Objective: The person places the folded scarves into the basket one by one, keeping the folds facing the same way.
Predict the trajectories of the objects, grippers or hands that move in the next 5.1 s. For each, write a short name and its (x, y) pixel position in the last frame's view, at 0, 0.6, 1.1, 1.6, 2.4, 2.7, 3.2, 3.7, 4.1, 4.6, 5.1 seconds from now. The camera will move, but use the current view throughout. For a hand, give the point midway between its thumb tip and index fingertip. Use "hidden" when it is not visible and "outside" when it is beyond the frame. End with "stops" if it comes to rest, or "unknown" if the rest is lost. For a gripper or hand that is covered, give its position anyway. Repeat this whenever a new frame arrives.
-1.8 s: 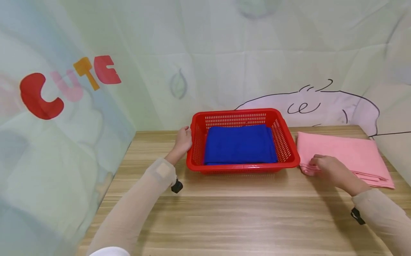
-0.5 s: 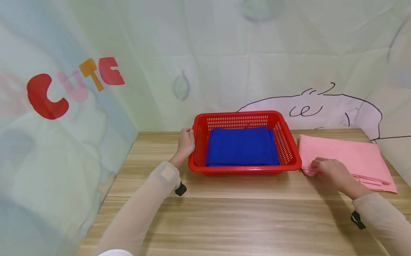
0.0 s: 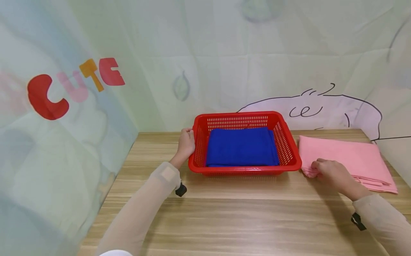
folded pink scarf: (344, 162) (344, 163) (344, 164) (344, 166) (344, 168) (344, 169) (344, 170) (344, 172) (344, 174) (344, 176) (343, 179)
right hand: (306, 173) (305, 176) (307, 177) (307, 180) (308, 184) (308, 186) (308, 187) (310, 189) (309, 192) (308, 196) (308, 199)

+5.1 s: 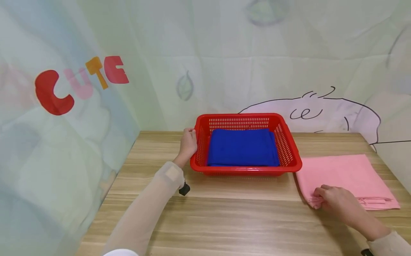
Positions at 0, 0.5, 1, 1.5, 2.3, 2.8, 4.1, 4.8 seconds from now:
folded pink scarf: (342, 181) (342, 183) (342, 186) (343, 188) (341, 195) (341, 197) (337, 204) (333, 207)
right hand: (307, 199) (309, 203) (312, 208) (311, 212) (309, 222) (309, 225) (302, 229) (296, 229)

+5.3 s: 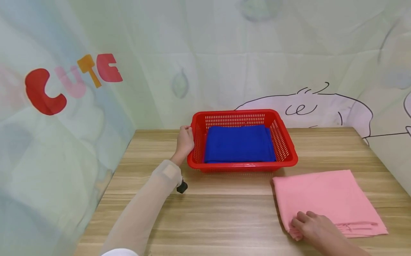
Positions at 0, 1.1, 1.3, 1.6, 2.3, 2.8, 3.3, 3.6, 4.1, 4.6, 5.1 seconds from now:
folded pink scarf: (324, 202) (314, 205) (313, 205) (310, 206) (302, 208) (296, 208) (287, 209) (282, 210) (271, 211) (264, 212) (256, 213)
right hand: (287, 225) (276, 226) (275, 227) (270, 228) (260, 229) (253, 232) (243, 233) (237, 234) (228, 236) (220, 241) (211, 247)

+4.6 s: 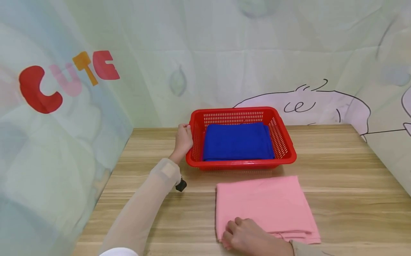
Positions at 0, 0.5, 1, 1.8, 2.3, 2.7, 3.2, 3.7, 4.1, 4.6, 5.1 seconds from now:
folded pink scarf: (263, 209) (255, 210) (249, 212) stops
left hand: (182, 126) (182, 126) (182, 126) (182, 126) (180, 126) (177, 132) (174, 144) (178, 165) (186, 179) (195, 195) (198, 200)
right hand: (220, 239) (211, 245) (203, 249) (206, 244) (225, 224) (239, 212) (268, 196) (280, 191) (279, 193) stops

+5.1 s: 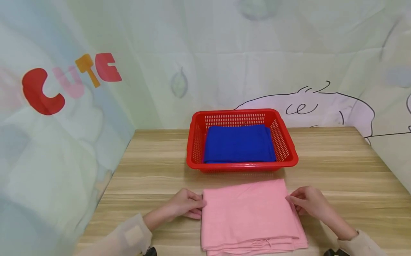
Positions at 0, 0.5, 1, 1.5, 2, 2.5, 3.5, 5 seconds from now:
folded pink scarf: (250, 214) (250, 214) (250, 214) (250, 214) (250, 214) (251, 215) (252, 214) (252, 201)
left hand: (199, 203) (200, 204) (200, 205) (202, 203) (203, 204) (203, 203) (202, 200) (197, 187)
right hand: (279, 198) (278, 202) (277, 203) (276, 204) (276, 204) (278, 204) (282, 203) (285, 189)

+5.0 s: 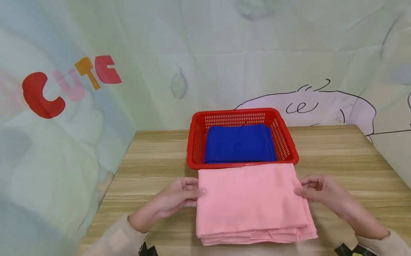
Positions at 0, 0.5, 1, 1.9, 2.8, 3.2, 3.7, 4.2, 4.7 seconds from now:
folded pink scarf: (253, 201) (253, 193) (250, 184) (245, 164) (246, 148) (245, 143) (243, 136) (242, 133) (242, 132)
left hand: (198, 188) (198, 179) (196, 170) (193, 152) (196, 135) (197, 130) (197, 124) (197, 121) (199, 118)
right hand: (286, 189) (285, 179) (282, 171) (274, 153) (274, 139) (273, 133) (270, 126) (265, 122) (264, 121)

